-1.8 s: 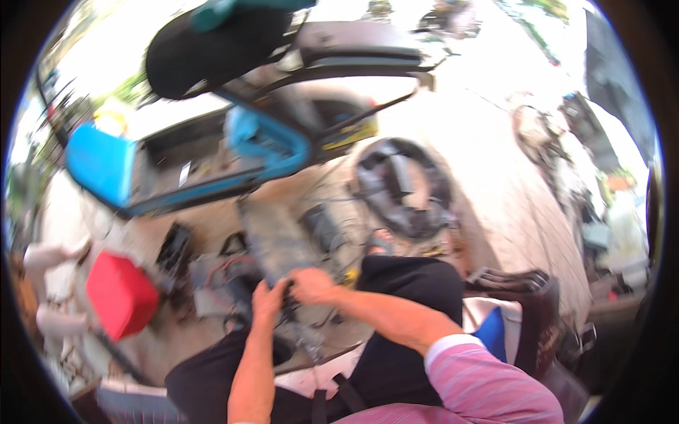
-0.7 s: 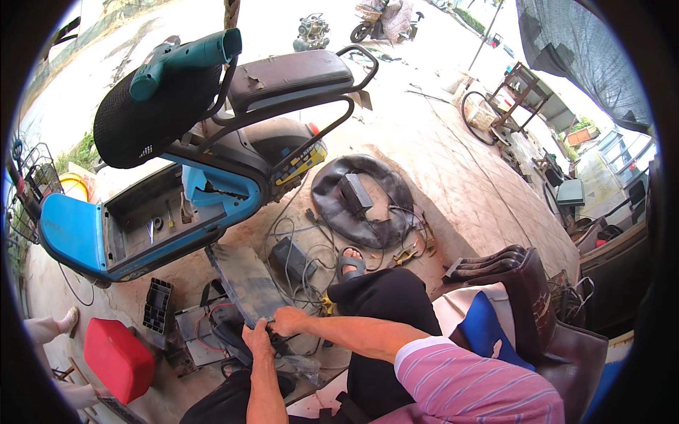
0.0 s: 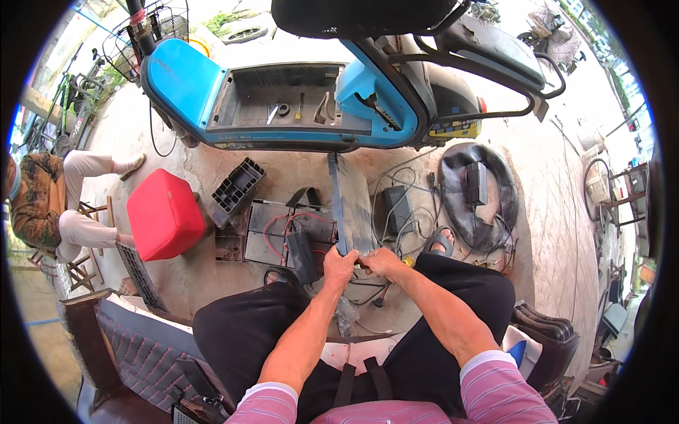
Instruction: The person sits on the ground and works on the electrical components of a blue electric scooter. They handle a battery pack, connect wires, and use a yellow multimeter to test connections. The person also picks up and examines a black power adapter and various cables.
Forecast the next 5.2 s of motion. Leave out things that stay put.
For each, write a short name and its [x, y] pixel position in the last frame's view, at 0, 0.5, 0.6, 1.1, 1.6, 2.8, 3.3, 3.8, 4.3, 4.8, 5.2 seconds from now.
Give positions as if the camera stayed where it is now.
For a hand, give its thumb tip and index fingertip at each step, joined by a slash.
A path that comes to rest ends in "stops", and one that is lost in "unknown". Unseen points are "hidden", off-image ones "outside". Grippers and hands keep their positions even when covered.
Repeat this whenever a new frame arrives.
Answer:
grey rectangular battery pack: [351, 204] [352, 202] [349, 203] [347, 210] [341, 216] [344, 212] stops
black power adapter with cables: [301, 257] [301, 257] [301, 257] [301, 257] [301, 257] [394, 350] [447, 381] [551, 320] [463, 364] [415, 307] [453, 348]
left hand: [354, 249]/[349, 247] [355, 250]/[350, 247] [351, 251]/[346, 248] [338, 243]/[325, 239] [325, 268]/[313, 267] [378, 352]/[448, 357] [378, 266]/[395, 258] [385, 323]/[375, 325] [428, 391]/[461, 378] [507, 348]/[525, 308] [461, 288]/[466, 280]
right hand: [357, 259]/[363, 269] [359, 261]/[365, 264] [363, 259]/[367, 263] [380, 237]/[377, 251] [464, 223]/[444, 231] [405, 354]/[378, 349] [517, 366]/[486, 374] unknown

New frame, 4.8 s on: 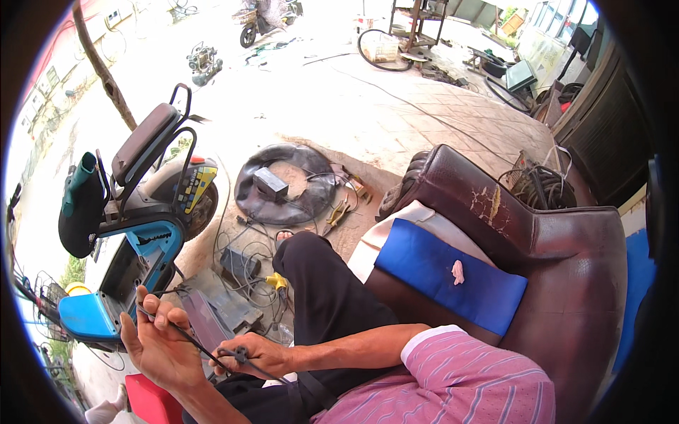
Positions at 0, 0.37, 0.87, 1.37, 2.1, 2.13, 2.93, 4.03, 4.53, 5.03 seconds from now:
black power adapter with cables: [207, 321] [196, 330] [166, 351] [115, 391] [257, 278] [259, 278] [259, 341] [255, 340] [251, 351] [280, 331]
yellow extension cord socket: [276, 281] [279, 281] [284, 282] [289, 283] [249, 315] [244, 316] [225, 308] [216, 302] [210, 303] [219, 318]
left hand: [123, 312]/[142, 285] [170, 297]/[186, 286] [228, 326]/[238, 319] [297, 299]/[282, 282] [221, 298]/[231, 303] [215, 298]/[225, 304] [197, 292]/[206, 298] [206, 297]/[207, 301] [204, 296]/[205, 302] [198, 294]/[204, 298]
right hand: [222, 362]/[217, 365] [222, 281]/[216, 301] [218, 180]/[189, 213] [178, 122]/[134, 180] [221, 202]/[212, 226] [215, 219]/[213, 239] [223, 317]/[234, 308] [222, 318]/[229, 306] [222, 317]/[232, 307] [241, 325]/[250, 314]

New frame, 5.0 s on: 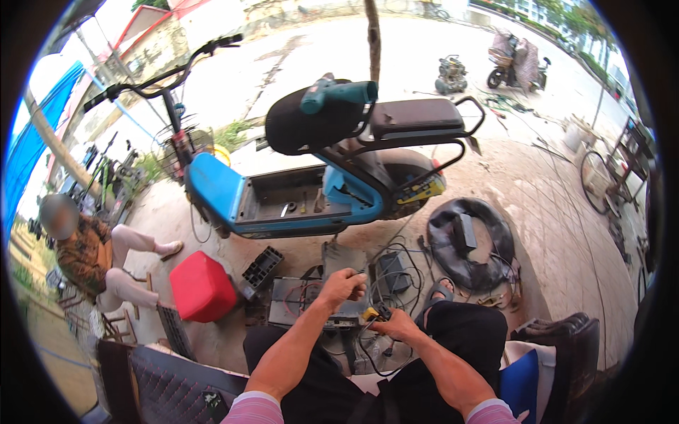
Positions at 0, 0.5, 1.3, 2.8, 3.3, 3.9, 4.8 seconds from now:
black power adapter with cables: [390, 355] [385, 340] [427, 279] hidden hidden hidden hidden
yellow extension cord socket: [372, 314] [379, 359] stops
left hand: [363, 275]/[362, 282] [365, 278]/[363, 285] [363, 325]/[362, 317] [268, 268]/[285, 265] [244, 272]/[265, 265] [238, 277]/[258, 267] [367, 357]/[368, 340]
right hand: [369, 326]/[378, 322] [379, 317]/[382, 319] [442, 235]/[425, 235] outside [512, 389]/[514, 386] [505, 382]/[505, 378] [593, 319]/[596, 316]

